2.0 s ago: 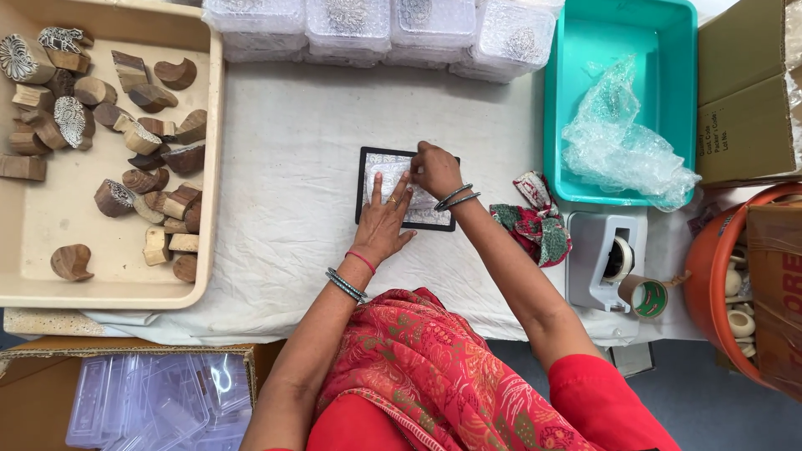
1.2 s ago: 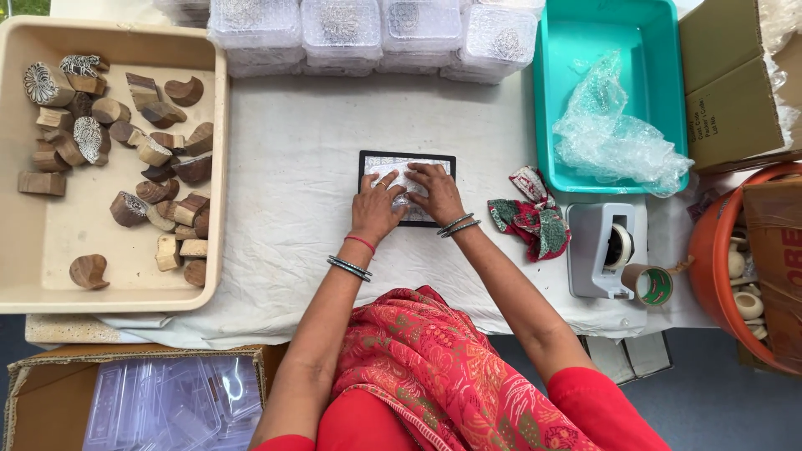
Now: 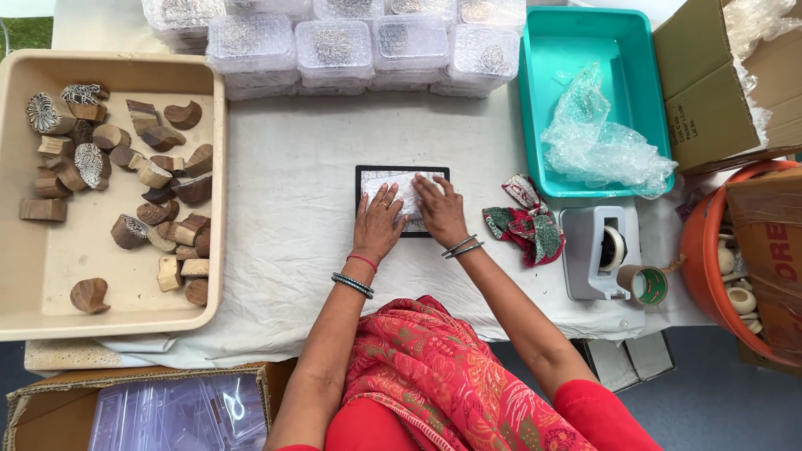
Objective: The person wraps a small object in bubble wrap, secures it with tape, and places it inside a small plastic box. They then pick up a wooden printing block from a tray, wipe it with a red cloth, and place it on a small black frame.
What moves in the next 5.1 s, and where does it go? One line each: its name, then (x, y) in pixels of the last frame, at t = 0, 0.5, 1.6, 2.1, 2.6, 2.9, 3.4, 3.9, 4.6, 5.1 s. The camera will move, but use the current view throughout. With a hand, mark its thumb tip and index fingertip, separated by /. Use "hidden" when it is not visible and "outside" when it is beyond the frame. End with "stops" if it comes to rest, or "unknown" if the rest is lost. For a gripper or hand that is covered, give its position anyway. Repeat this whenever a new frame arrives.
bubble-wrapped plastic box: (395, 195) (397, 198) (412, 190) (414, 189) (414, 186) (413, 185) (401, 193) (404, 198) stops
right hand: (418, 203)/(414, 181) (407, 211)/(406, 187) (625, 281)/(623, 282) (633, 280)/(632, 280) (628, 314)/(624, 318) (620, 303)/(618, 313) (635, 314)/(646, 319) (447, 203)/(455, 209) (410, 182)/(419, 185) (404, 184)/(411, 184)

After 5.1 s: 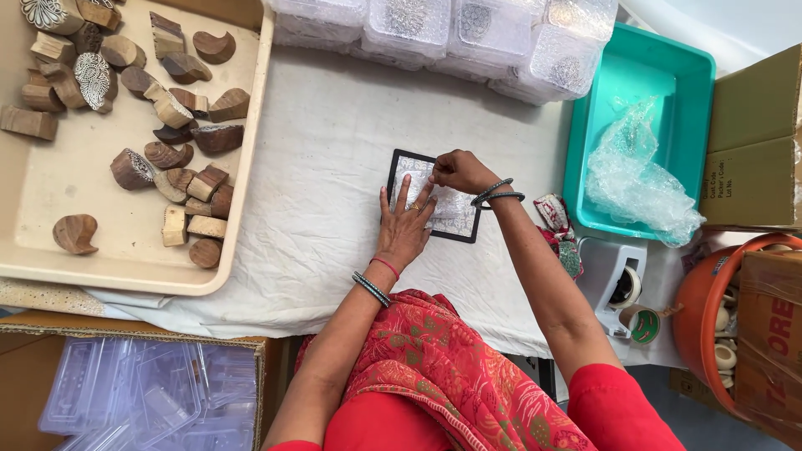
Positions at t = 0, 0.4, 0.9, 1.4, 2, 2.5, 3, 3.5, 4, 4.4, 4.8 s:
left hand: (427, 231)/(435, 199) (428, 230)/(434, 197) (424, 227)/(432, 197) (422, 227)/(434, 197) (427, 229)/(437, 198) (440, 213)/(435, 199) (438, 207)/(436, 201) (437, 210)/(434, 199) (431, 208)/(426, 197) (437, 211)/(424, 200) (439, 215)/(429, 206)
right hand: (432, 178)/(436, 179) (425, 179)/(437, 175) (435, 177)/(440, 167) (433, 179)/(468, 167) (472, 214)/(482, 206) (613, 306)/(611, 304) (609, 308)/(606, 307) (632, 324)/(628, 325) (609, 332)/(606, 335) (614, 329)/(615, 330) (610, 326)/(611, 326)

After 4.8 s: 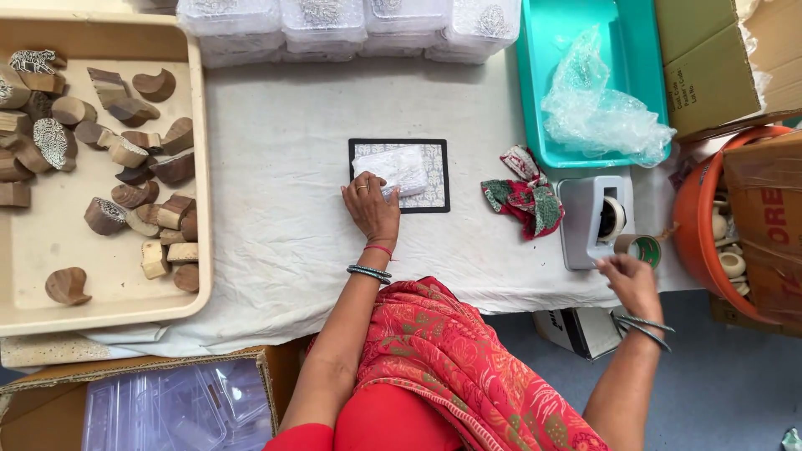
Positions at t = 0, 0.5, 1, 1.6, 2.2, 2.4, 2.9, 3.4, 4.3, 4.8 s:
bubble-wrapped plastic box: (390, 172) (387, 175) (389, 172) (382, 171) (383, 170) (384, 168) (388, 173) (390, 160) (392, 151) (393, 144)
left hand: (398, 192)/(384, 184) (400, 198)/(375, 171) (400, 197)/(384, 172) (390, 194)/(396, 181) (395, 193)/(395, 191) (397, 192)/(395, 188) (358, 176)/(355, 175) (355, 163)/(359, 168) (367, 154)/(347, 130) (363, 153)/(346, 135)
right hand: (599, 264)/(602, 265) (402, 179)/(407, 177) (394, 179)/(403, 176) (402, 176)/(400, 164) (401, 176)/(409, 162) (399, 179)/(427, 158) (438, 158)/(449, 154) (431, 182)/(422, 155) (410, 148)/(418, 127) (408, 149)/(425, 136)

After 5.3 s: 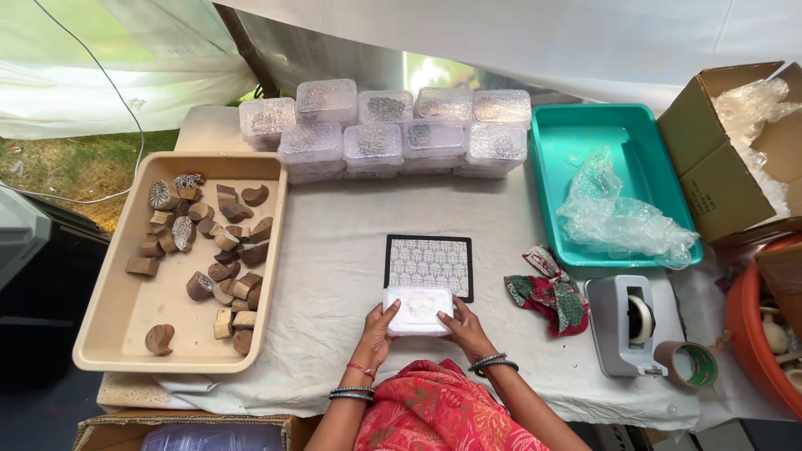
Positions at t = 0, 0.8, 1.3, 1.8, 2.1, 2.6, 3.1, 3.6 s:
bubble-wrapped plastic box: (419, 311) (420, 243) (393, 95) (376, 95) (377, 97) (383, 95) stops
left hand: (397, 301)/(401, 302) (359, 304)/(370, 299) (361, 319)/(373, 330) (368, 333)/(377, 343) (364, 330)/(373, 342) (357, 322)/(368, 334) (350, 314)/(361, 322) (294, 393)/(295, 387)
right hand: (440, 314)/(447, 295) (450, 247)/(450, 250) (420, 97)/(428, 104) (400, 98)/(411, 105) (401, 104)/(413, 112) (430, 152)/(435, 150) (457, 292)/(461, 278) (446, 284)/(448, 262)

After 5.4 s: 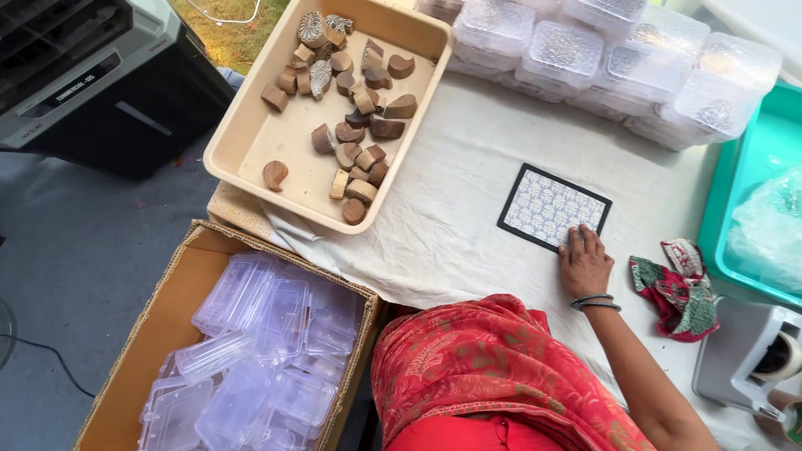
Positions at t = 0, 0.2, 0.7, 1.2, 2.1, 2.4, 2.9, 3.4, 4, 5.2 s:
empty clear hinged plastic box: hidden (199, 316) (539, 226) (549, 230) (564, 220) (565, 244) (550, 242) (544, 204) (551, 222) (553, 232)
red and green patterned cloth: (675, 292) (675, 292) (674, 297) (613, 248) (597, 255) (611, 239) (607, 234) (659, 252) (632, 243) (614, 203)
left hand: (127, 434)/(119, 433) (197, 345)/(186, 344) (519, 236)/(509, 209) (538, 240)/(531, 223) (549, 248)/(541, 219) (543, 233)/(543, 226) (564, 264)/(531, 197) (517, 193)/(523, 188) (547, 208)/(563, 210) (534, 198)/(563, 204)
right hand: (561, 249)/(573, 229) (557, 253)/(570, 233) (618, 280)/(639, 255) (600, 265)/(614, 235) (613, 229)/(594, 235) (585, 230)/(585, 217) (568, 235)/(586, 243) (669, 235)/(653, 252) (578, 210)/(587, 202) (603, 218)/(612, 195)

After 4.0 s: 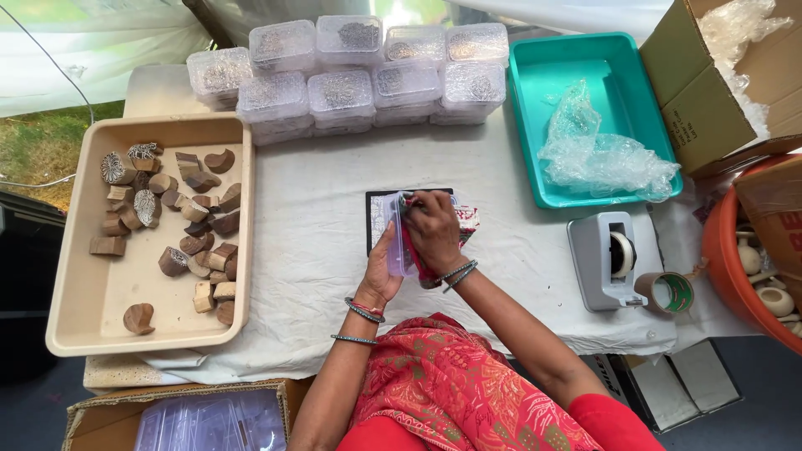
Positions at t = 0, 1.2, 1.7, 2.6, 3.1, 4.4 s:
empty clear hinged plastic box: (400, 236) (405, 243) (422, 236) (381, 242) (400, 240) (412, 233)
red and green patterned cloth: (441, 234) (405, 212) (400, 227) (398, 243) (402, 247) (402, 223)
left hand: (389, 226)/(405, 219) (372, 225)/(402, 215) (377, 226)/(401, 213) (373, 229)/(385, 215) (376, 220)/(365, 199) (385, 218)/(398, 242)
right hand: (406, 219)/(407, 210) (423, 218)/(420, 196) (403, 234)/(397, 205) (401, 261)/(394, 238) (386, 280)/(412, 265) (400, 246)/(406, 235)

